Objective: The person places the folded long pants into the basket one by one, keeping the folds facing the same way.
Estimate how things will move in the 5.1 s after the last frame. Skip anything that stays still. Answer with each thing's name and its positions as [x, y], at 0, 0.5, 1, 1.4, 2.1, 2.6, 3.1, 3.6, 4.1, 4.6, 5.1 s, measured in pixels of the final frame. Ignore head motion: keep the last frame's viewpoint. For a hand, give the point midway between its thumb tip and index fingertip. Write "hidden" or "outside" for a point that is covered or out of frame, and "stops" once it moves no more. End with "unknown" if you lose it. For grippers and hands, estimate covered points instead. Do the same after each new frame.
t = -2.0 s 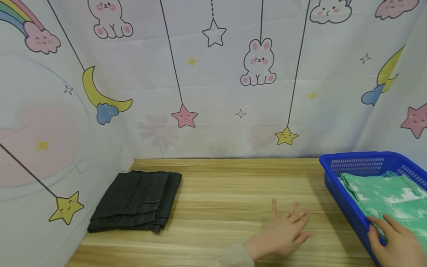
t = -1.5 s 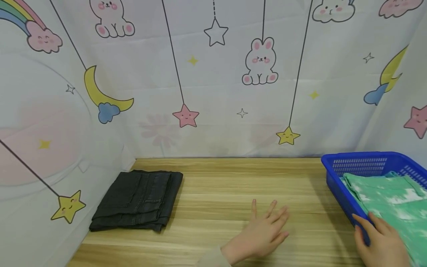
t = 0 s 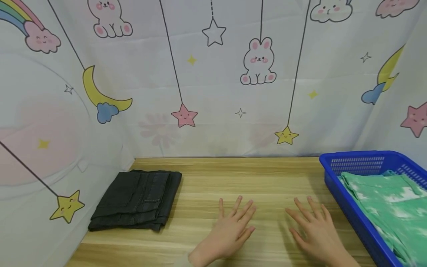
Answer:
left hand: [251, 215] [239, 212] [225, 212] [215, 215] [202, 219] [195, 219] [179, 211] [164, 203] [137, 203] [112, 214] [106, 222]
right hand: [281, 216] [270, 214] [258, 214] [251, 217] [242, 221] [237, 221] [228, 217] [219, 214] [212, 207] [205, 205] [195, 207]

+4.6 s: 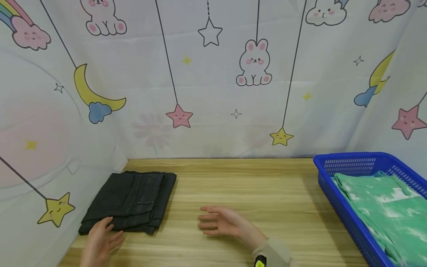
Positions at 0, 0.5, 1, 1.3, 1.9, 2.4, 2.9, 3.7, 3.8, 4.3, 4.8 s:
folded black jeans: [130, 202] [130, 202] [130, 202] [130, 202] [130, 202] [130, 202] [130, 202] [131, 201] [132, 201] [137, 201] [150, 201]
left hand: [105, 217] [98, 225] [102, 228] [103, 229] [111, 228] [110, 230] [100, 230] [98, 228] [99, 228] [107, 225] [120, 223]
right hand: [200, 207] [190, 208] [181, 207] [179, 205] [170, 209] [165, 212] [163, 212] [160, 218] [161, 219] [167, 220] [181, 221]

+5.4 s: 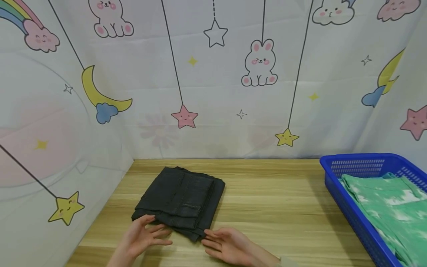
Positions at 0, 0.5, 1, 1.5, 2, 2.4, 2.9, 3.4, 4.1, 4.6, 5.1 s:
folded black jeans: [181, 200] [196, 200] [214, 200] [232, 201] [238, 202] [238, 203] [238, 203] [238, 203] [240, 202] [245, 198] [252, 200]
left hand: [153, 214] [163, 211] [180, 205] [195, 196] [201, 194] [192, 184] [187, 169] [195, 169] [194, 174] [202, 184] [212, 197]
right hand: [205, 229] [212, 237] [212, 247] [216, 246] [218, 244] [225, 239] [245, 231] [246, 232] [262, 218] [283, 201] [298, 197]

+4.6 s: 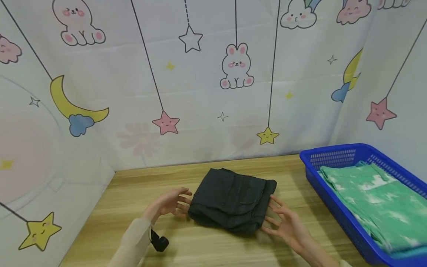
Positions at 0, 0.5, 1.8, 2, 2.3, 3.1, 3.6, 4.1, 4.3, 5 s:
folded black jeans: [232, 200] [238, 201] [243, 204] [243, 204] [243, 204] [242, 205] [242, 206] [244, 207] [246, 207] [251, 210]
left hand: [188, 190] [198, 203] [194, 176] [196, 173] [201, 174] [200, 178] [199, 185] [202, 193] [204, 197] [214, 210]
right hand: [269, 198] [282, 193] [281, 216] [275, 220] [267, 224] [266, 215] [269, 212] [271, 213] [277, 215] [285, 223]

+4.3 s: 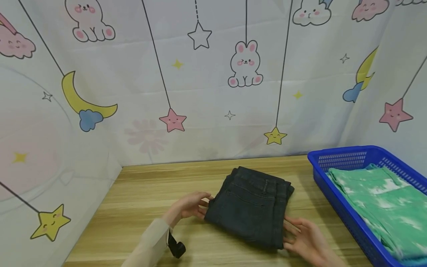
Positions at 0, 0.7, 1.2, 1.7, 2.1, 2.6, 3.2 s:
folded black jeans: [252, 207] [257, 210] [260, 210] [265, 210] [266, 211] stops
left hand: [209, 195] [220, 208] [224, 213] [232, 214] [237, 217] stops
right hand: [283, 215] [290, 224] [292, 226] [296, 223] [297, 222] stops

